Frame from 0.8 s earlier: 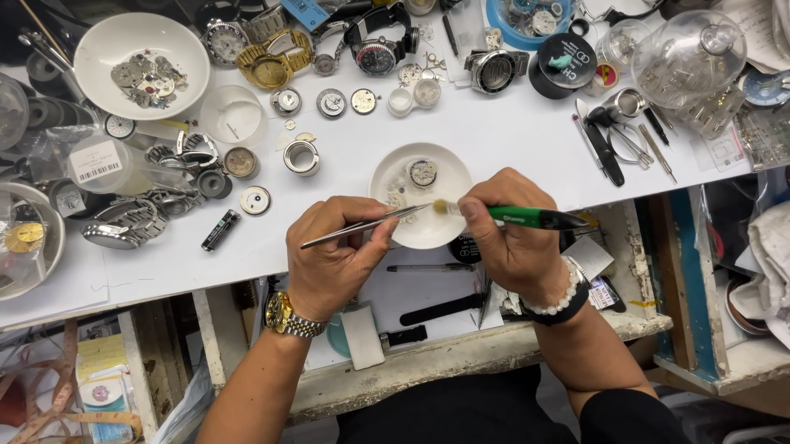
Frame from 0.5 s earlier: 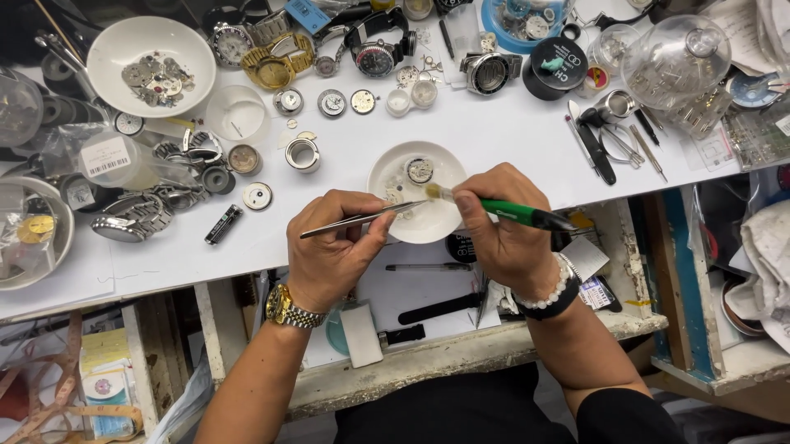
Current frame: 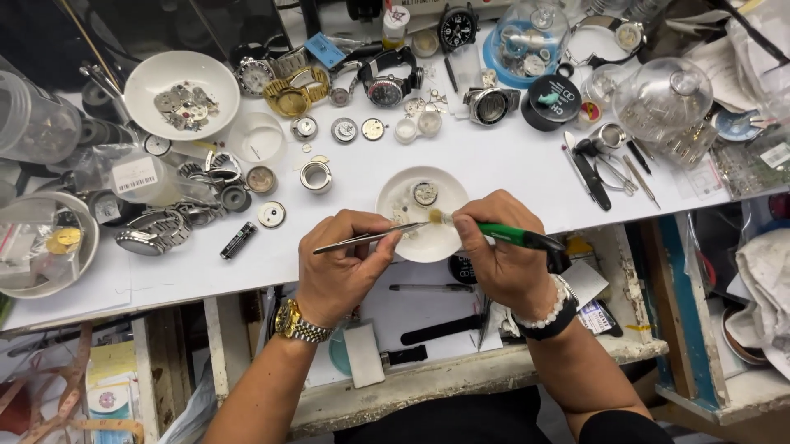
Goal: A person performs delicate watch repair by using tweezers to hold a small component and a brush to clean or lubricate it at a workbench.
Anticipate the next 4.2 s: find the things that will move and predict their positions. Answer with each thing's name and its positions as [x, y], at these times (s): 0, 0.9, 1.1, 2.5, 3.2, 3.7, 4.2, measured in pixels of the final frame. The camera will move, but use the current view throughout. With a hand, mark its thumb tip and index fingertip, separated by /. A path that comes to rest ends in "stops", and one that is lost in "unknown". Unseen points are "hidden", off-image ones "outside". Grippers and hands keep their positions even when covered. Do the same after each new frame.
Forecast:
green-handled brush: [499, 231] [504, 235] [516, 232] [529, 226] [508, 201] [501, 202] [501, 206]
right hand: [459, 214]/[454, 220] [467, 214]/[460, 224] [481, 215]/[470, 226] [492, 204]/[481, 208] [468, 190]/[467, 198] [461, 192]/[466, 203] [462, 196]/[465, 206]

